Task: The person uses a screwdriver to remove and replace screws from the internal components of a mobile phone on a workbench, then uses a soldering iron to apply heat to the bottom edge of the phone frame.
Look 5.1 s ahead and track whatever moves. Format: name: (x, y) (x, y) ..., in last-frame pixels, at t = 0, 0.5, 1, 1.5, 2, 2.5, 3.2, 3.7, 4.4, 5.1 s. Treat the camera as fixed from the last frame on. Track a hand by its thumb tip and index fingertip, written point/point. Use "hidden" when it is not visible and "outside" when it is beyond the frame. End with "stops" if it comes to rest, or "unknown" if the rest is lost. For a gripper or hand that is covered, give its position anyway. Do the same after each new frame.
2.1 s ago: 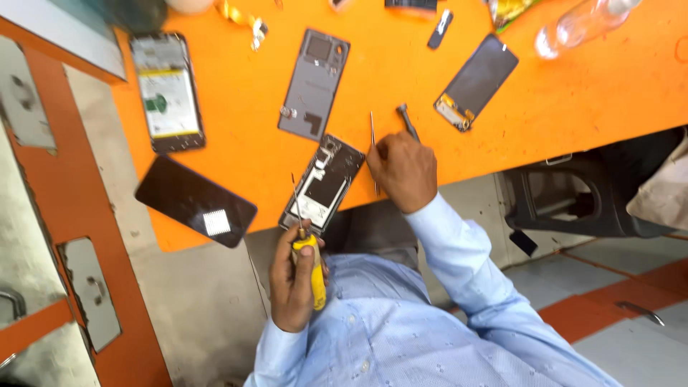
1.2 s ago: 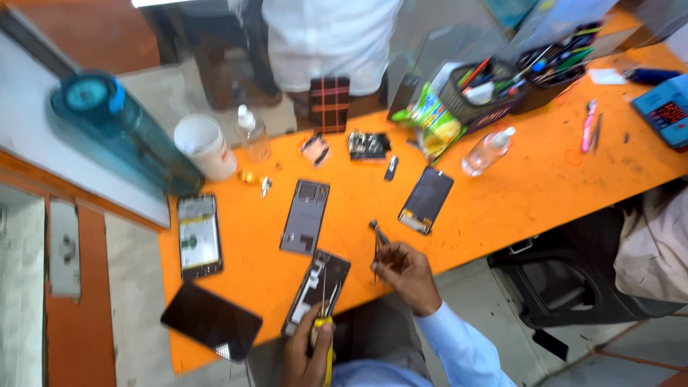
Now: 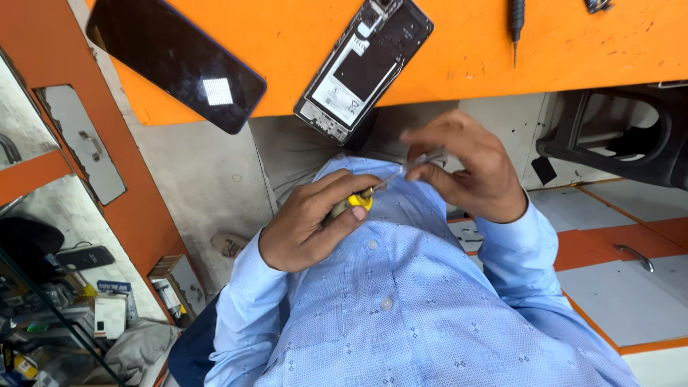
yellow and blue rotary tool with metal shaft: (350, 206) (374, 220) (277, 238) (307, 199) (390, 185) (464, 132) (479, 109) (483, 105) (486, 94) (492, 84)
metal tweezers: (428, 159) (460, 120) (496, 75) (539, 23) stops
left hand: (362, 208)/(375, 174) (380, 227)/(366, 228) (284, 236)/(281, 238) (322, 177)/(323, 174) (196, 155)/(204, 150) (380, 95)/(331, 19) (405, 68)/(417, 19) (403, 70)/(417, 15) (410, 69)/(420, 15) (409, 68)/(418, 18)
right hand: (407, 165)/(414, 122) (406, 204)/(397, 206) (525, 134)/(521, 128) (545, 29)/outside (364, 204)/(381, 154) (441, 147)/(474, 99) (467, 127)/(489, 79) (477, 118)/(491, 69) (484, 109)/(492, 62) (500, 99)/(498, 56)

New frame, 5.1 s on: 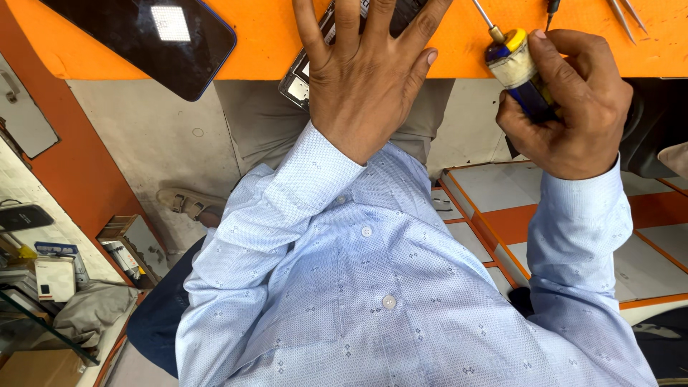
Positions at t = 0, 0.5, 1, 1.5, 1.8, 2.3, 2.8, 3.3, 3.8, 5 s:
left hand: (425, 42)/outside (420, 49)/outside (418, 52)/outside (420, 51)/outside (421, 51)/outside (420, 47)/outside (428, 42)/(426, 4) (424, 44)/(428, 1) (424, 47)/outside (426, 45)/outside

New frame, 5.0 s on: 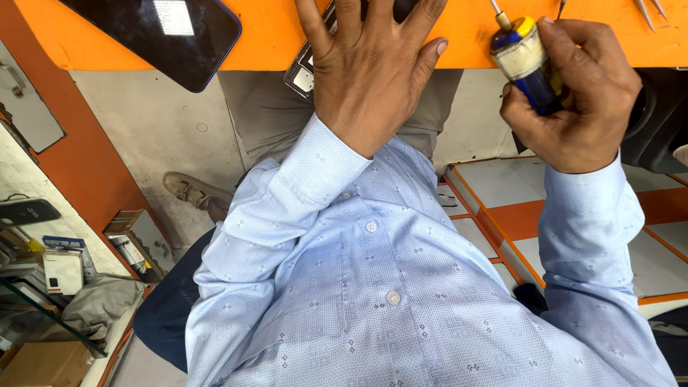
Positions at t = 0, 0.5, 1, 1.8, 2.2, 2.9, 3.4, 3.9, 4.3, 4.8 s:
yellow and blue rotary tool with metal shaft: (527, 65) (525, 53) (524, 51) (524, 43) (512, 48) (521, 53) (526, 72) (523, 71) (517, 68) (536, 72)
left hand: (429, 39)/outside (433, 38)/outside (432, 41)/outside (430, 43)/outside (435, 39)/outside (432, 41)/outside (424, 40)/outside (422, 43)/(425, 1) (422, 41)/(423, 0) unknown
right hand: (528, 85)/(545, 34) (542, 81)/(549, 27) (536, 77)/(545, 23) (542, 75)/(543, 16) (532, 83)/(538, 22) (542, 91)/(544, 30) (533, 95)/(545, 48) (527, 90)/(540, 47) (521, 88)/(536, 42) (518, 96)/(574, 39)

